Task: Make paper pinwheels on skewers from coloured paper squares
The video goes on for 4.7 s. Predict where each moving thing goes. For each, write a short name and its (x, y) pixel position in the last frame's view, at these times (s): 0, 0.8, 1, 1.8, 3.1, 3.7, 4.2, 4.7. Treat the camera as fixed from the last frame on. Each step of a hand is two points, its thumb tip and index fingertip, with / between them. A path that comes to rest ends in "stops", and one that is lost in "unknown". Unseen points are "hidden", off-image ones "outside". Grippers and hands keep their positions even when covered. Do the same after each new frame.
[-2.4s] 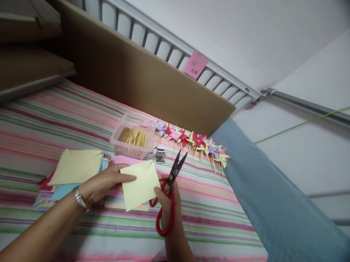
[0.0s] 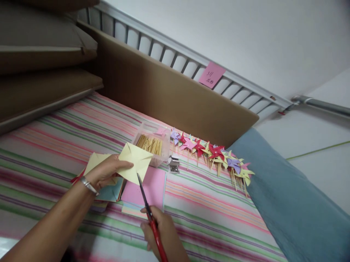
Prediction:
red-handled scissors: (150, 218) (178, 208) (182, 203) (155, 214) (152, 216) (154, 217) (175, 208) (183, 203)
yellow paper square with diagonal cuts: (135, 164) (153, 205) (159, 191) (137, 163) (137, 168) (132, 162) (146, 200) (161, 186)
left hand: (136, 165)/(136, 165) (154, 198)/(157, 198) (159, 186)/(163, 186) (139, 165)/(138, 164) (139, 169)/(139, 168) (134, 163)/(134, 162) (147, 199)/(150, 199) (164, 186)/(165, 186)
right hand: (144, 224)/(140, 214) (166, 206)/(167, 193) (172, 197)/(173, 190) (145, 214)/(144, 209) (141, 220)/(140, 217) (145, 220)/(143, 215) (163, 206)/(166, 191) (173, 196)/(176, 187)

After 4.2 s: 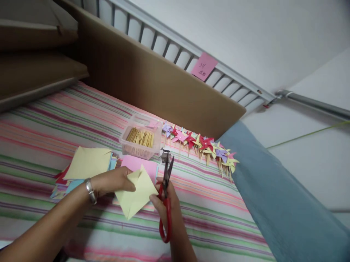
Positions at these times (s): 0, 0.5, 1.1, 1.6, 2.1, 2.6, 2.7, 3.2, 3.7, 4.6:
red-handled scissors: (165, 196) (172, 191) (142, 203) (141, 205) (140, 206) (139, 206) (139, 206) (154, 200) (152, 201) (150, 201)
yellow paper square with diagonal cuts: (136, 191) (151, 177) (123, 154) (121, 157) (124, 160) (124, 160) (124, 160) (119, 156) (142, 193) (131, 158)
left hand: (137, 190)/(140, 190) (153, 177)/(155, 177) (125, 155)/(125, 154) (122, 157)/(123, 156) (125, 161)/(126, 160) (125, 162)/(126, 160) (125, 161)/(126, 160) (120, 157)/(122, 156) (144, 189)/(146, 189) (135, 160)/(135, 157)
right hand: (153, 196)/(156, 181) (162, 186)/(166, 177) (133, 203)/(131, 197) (132, 208)/(131, 206) (128, 209)/(128, 206) (127, 208)/(128, 207) (127, 207)/(127, 207) (144, 208)/(143, 194) unknown

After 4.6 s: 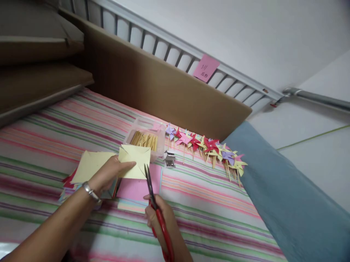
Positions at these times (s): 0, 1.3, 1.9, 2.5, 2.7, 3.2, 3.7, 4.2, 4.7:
red-handled scissors: (155, 206) (148, 212) (149, 211) (148, 211) (148, 211) (148, 212) (153, 210) (197, 201) (194, 202)
yellow paper square with diagonal cuts: (135, 162) (131, 164) (131, 165) (131, 164) (131, 164) (130, 165) (126, 159) (125, 161) (135, 161)
left hand: (139, 163)/(139, 161) (133, 164)/(132, 164) (134, 165)/(134, 163) (134, 165)/(135, 163) (134, 166)/(134, 163) (133, 166)/(134, 164) (130, 159)/(129, 160) (127, 162)/(129, 161) (136, 161)/(140, 157)
right hand: (145, 205)/(145, 199) (138, 214)/(137, 212) (137, 213)/(136, 212) (136, 215)/(136, 213) (135, 215)/(136, 213) (136, 215)/(136, 215) (147, 213)/(143, 208) (196, 202)/(196, 193) (172, 173)/(161, 174)

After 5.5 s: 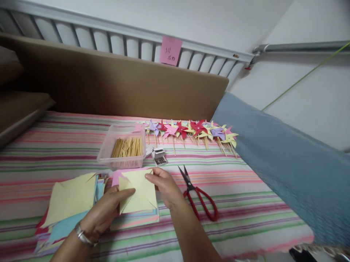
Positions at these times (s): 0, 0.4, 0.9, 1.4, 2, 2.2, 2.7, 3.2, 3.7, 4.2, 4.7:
yellow paper square with diagonal cuts: (137, 191) (150, 166) (124, 182) (125, 183) (121, 180) (120, 182) (121, 183) (127, 184) (128, 184) (128, 184) (137, 201)
left hand: (138, 188)/(139, 184) (123, 179)/(126, 175) (104, 168)/(125, 166) (121, 179)/(130, 171) (119, 177)/(127, 172) (122, 180)/(128, 171) (126, 183)/(127, 177) (128, 189)/(130, 185) (129, 189)/(132, 183) (130, 190)/(131, 187) (136, 204)/(139, 205)
right hand: (145, 175)/(147, 176) (159, 164)/(158, 165) (145, 188)/(131, 192) (146, 188)/(134, 192) (141, 189)/(134, 191) (138, 190)/(133, 192) (132, 194)/(128, 196) (133, 191)/(133, 194) (134, 191)/(135, 193) (137, 188)/(137, 183) (140, 202)/(133, 185)

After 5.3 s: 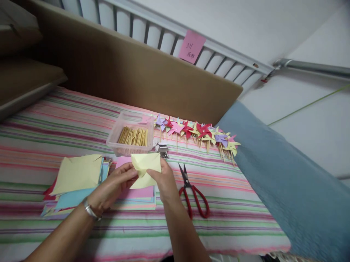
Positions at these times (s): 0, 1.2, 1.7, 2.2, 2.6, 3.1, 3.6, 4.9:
yellow paper square with diagonal cuts: (145, 170) (125, 163) (126, 165) (133, 169) (133, 170) (134, 171) (140, 190) (133, 172)
left hand: (139, 169)/(142, 163) (125, 163)/(129, 159) (127, 166)/(128, 163) (134, 174)/(135, 174) (134, 175)/(134, 177) (135, 176)/(135, 177) (137, 192)/(139, 196) (133, 171)/(130, 172)
right hand: (148, 170)/(149, 157) (142, 180)/(128, 173) (134, 181)/(130, 182) (137, 177)/(135, 179) (138, 176)/(136, 178) (138, 177)/(137, 178) (141, 190)/(140, 166) (142, 171)/(151, 155)

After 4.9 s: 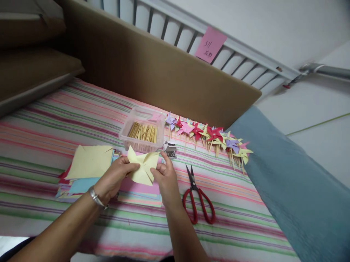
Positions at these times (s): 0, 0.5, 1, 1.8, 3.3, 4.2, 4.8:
yellow paper square with diagonal cuts: (142, 167) (133, 162) (139, 169) (139, 170) (151, 170) (144, 169) (130, 161)
left hand: (143, 165)/(140, 167) (135, 161)/(132, 161) (142, 169)/(144, 165) (143, 171)/(145, 169) (152, 171)/(155, 165) (147, 168)/(147, 166) (133, 160)/(135, 158)
right hand: (152, 167)/(161, 152) (147, 175)/(139, 175) (146, 174)/(143, 176) (147, 173)/(145, 175) (152, 170)/(160, 152) (148, 170)/(156, 154) (147, 174)/(144, 161)

